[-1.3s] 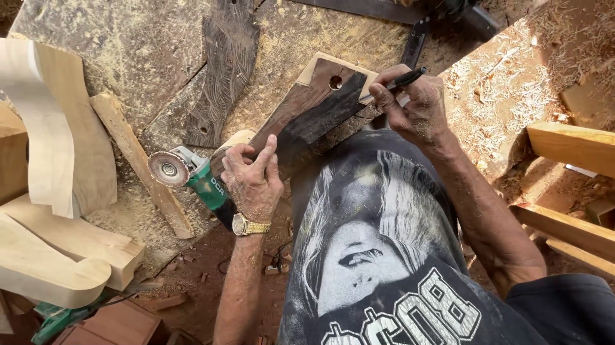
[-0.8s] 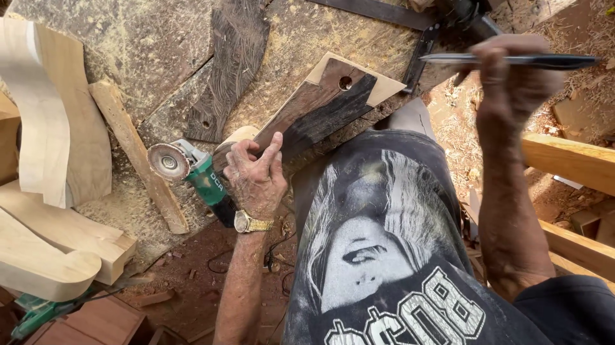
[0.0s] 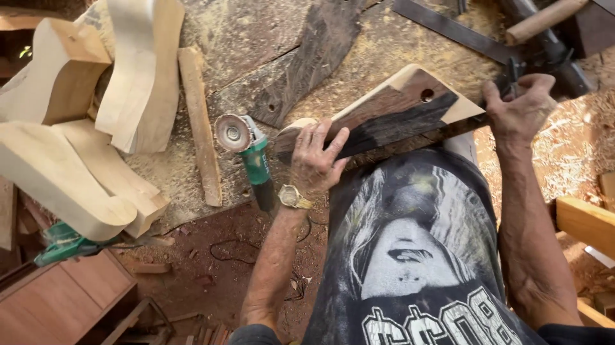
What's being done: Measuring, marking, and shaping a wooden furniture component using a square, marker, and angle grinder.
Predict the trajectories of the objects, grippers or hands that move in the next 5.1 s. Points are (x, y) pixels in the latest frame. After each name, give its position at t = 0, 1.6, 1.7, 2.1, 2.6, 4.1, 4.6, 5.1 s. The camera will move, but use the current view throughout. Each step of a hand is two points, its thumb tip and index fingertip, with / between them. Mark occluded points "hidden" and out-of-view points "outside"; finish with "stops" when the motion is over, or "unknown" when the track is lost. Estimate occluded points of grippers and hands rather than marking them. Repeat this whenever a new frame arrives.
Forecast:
two-tone brown and black wooden template: (373, 117) (200, 100) (200, 100) hidden hidden hidden hidden hidden
black marker pen: (512, 77) hidden hidden (455, 165) (488, 161) (459, 124) (433, 120) (429, 123)
metal try square with black handle: (476, 42) hidden (491, 181) (375, 155) (429, 156) (304, 182) (308, 178) (310, 178)
left hand: (347, 159)/(346, 129) (421, 220)/(416, 184) (440, 222)/(435, 176) (412, 169)/(411, 164) (428, 169)/(398, 165) (356, 142)/(339, 133) (354, 147)/(345, 133) (354, 141)/(346, 128)

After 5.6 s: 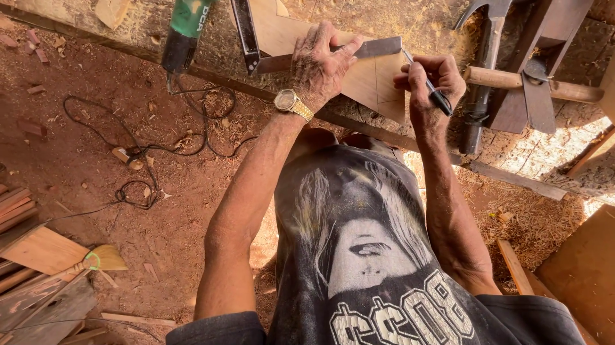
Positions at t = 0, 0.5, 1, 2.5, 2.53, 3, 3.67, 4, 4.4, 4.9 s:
black marker pen: (429, 84) (425, 80) (432, 143) (426, 134) (426, 134) (427, 131) (429, 130) (428, 130) (428, 129) (468, 154)
metal try square with black handle: (290, 60) (287, 59) (294, 101) (293, 109) (293, 109) (292, 109) (294, 108) (293, 106) (293, 106) (301, 112)
left hand: (356, 59)/(362, 36) (354, 58)/(360, 36) (354, 106)/(357, 89) (352, 108)/(360, 87) (352, 108)/(360, 87) (352, 108)/(361, 88) (354, 108)/(362, 87) (354, 107)/(364, 87) (354, 108)/(364, 87) (358, 104)/(356, 82)
right hand: (417, 62)/(416, 62) (415, 60)/(414, 60) (423, 123)/(424, 119) (413, 115)/(415, 113) (413, 115)/(415, 113) (415, 113)/(415, 111) (415, 111)/(416, 110) (413, 111)/(415, 111) (414, 109)/(414, 109) (470, 118)/(457, 124)

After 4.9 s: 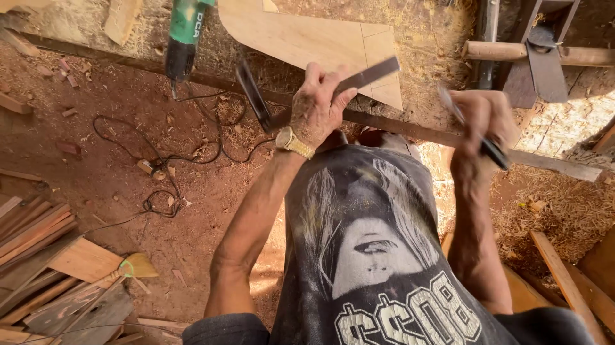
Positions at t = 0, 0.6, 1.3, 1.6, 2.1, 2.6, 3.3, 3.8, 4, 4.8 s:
black marker pen: (476, 132) (436, 129) (426, 121) (428, 118) (431, 117) (430, 117) (429, 118) (430, 118) (430, 117) (445, 69)
metal try square with black handle: (303, 107) (398, 99) (398, 91) (397, 90) (398, 91) (398, 92) (400, 92) (399, 93) (400, 91) (402, 97)
left hand: (358, 93)/(354, 72) (399, 31)/(368, 33) (394, 3)/(381, 14) (392, 2)/(377, 12) (387, 6)/(371, 11) (387, 7)/(368, 13) (391, 4)/(374, 8) (388, 7)/(366, 10) (395, 7)/(376, 11) (402, 76)/(390, 6)
right hand: (474, 95)/(461, 102) (409, 116)/(406, 120) (408, 111)/(403, 113) (409, 108)/(404, 109) (409, 107)/(404, 108) (409, 106)/(404, 109) (409, 107)/(405, 110) (410, 106)/(406, 110) (411, 105)/(407, 110) (440, 40)/(436, 43)

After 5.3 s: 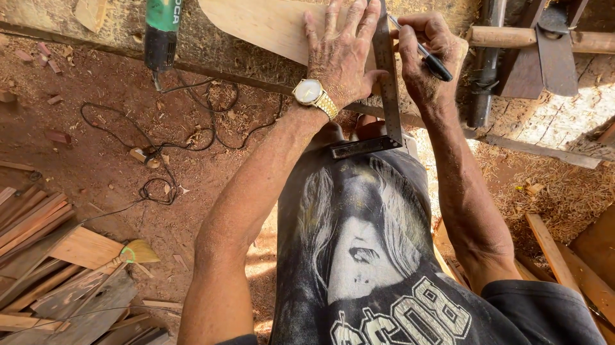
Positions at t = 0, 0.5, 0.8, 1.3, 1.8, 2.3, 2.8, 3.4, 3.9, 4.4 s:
pale wooden furniture leg with rounded scroll end: (293, 32) (293, 32) (293, 32) (293, 32) (286, 21) outside (292, 20) (306, 36) (306, 37) (306, 26)
black marker pen: (423, 50) (436, 159) (414, 124) (481, 97) (459, 63) (402, 35) (401, 68) (342, 132) hidden hidden
metal try square with black handle: (389, 92) (389, 95) (400, 93) (469, 61) (440, 24) (434, 7) (434, 7) (434, 7) (451, 20) (475, 37)
left hand: (380, 75)/outside (383, 80)/outside (384, 81)/(379, 2) (281, 72)/(255, 9) (319, 71)/(326, 32) (265, 63)/(245, 16) outside/(251, 18) (308, 16)/(295, 28) (333, 24)/outside (305, 14)/outside
right hand: (407, 30)/(401, 21) (416, 134)/(412, 139) (408, 128)/(405, 136) (463, 93)/(457, 113) (427, 69)/(450, 61) (361, 56)/(403, 30) (359, 90)/(395, 95) (317, 117)/(343, 110) (438, 66)/(464, 55) (432, 79)/(457, 72)

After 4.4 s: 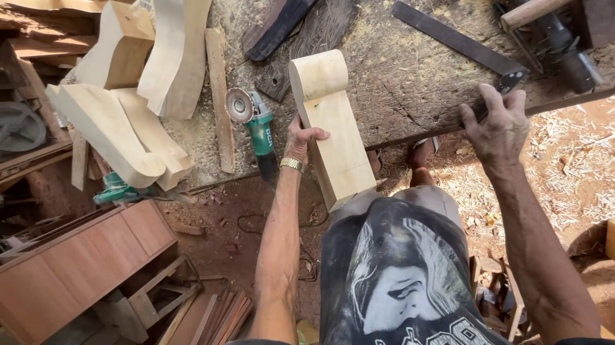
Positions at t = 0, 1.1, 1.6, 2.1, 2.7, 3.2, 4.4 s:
pale wooden furniture leg with rounded scroll end: (332, 132) (367, 111) (353, 105) (387, 99) (387, 99) (387, 99) (447, 76)
metal try square with black handle: (482, 56) (503, 44) outside stops
green angle grinder: (258, 132) (258, 132) (258, 132) (260, 126) (293, 201) outside (561, 211)
left hand: (323, 132)/(315, 110) (360, 111)/(357, 92) (362, 119)/(380, 82) (290, 155)/(251, 139) (296, 228)/(297, 188) (457, 288)/(492, 261) (495, 95)/(532, 45)
right hand: (464, 109)/(485, 91) (487, 86)/(491, 79) (489, 155)/(499, 153) (417, 186)/(426, 179) (273, 219)/(294, 173) (569, 291)/(571, 260) (516, 193)/(511, 178)

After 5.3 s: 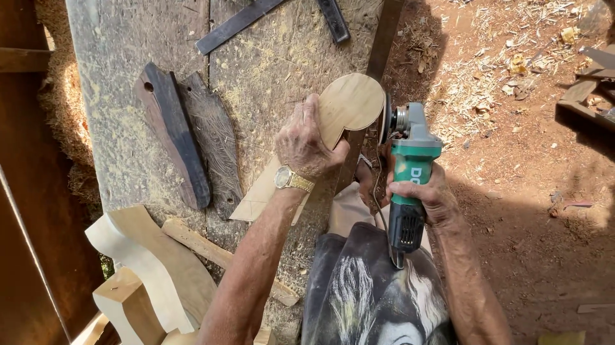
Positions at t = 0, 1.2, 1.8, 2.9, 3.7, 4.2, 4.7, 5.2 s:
pale wooden furniture leg with rounded scroll end: (312, 144) (308, 149) (309, 155) (306, 156) (310, 152) (317, 148) (328, 141) (328, 138)
green angle grinder: (411, 172) (421, 177) (422, 176) (431, 170) (421, 173) (412, 174) (415, 172) (410, 173)
left hand: (343, 142)/(312, 93) (338, 148)/(309, 104) (340, 151)/(311, 107) (335, 150)/(309, 108) (340, 150)/(312, 105) (350, 142)/(320, 94) (344, 108)/(337, 86) (343, 105)/(336, 80)
right hand: (395, 188)/(396, 162) (404, 190)/(403, 170) (407, 191)/(406, 169) (417, 186)/(416, 164) (405, 190)/(404, 166) (396, 184)/(398, 161) (398, 183)/(398, 159) (395, 183)/(393, 158)

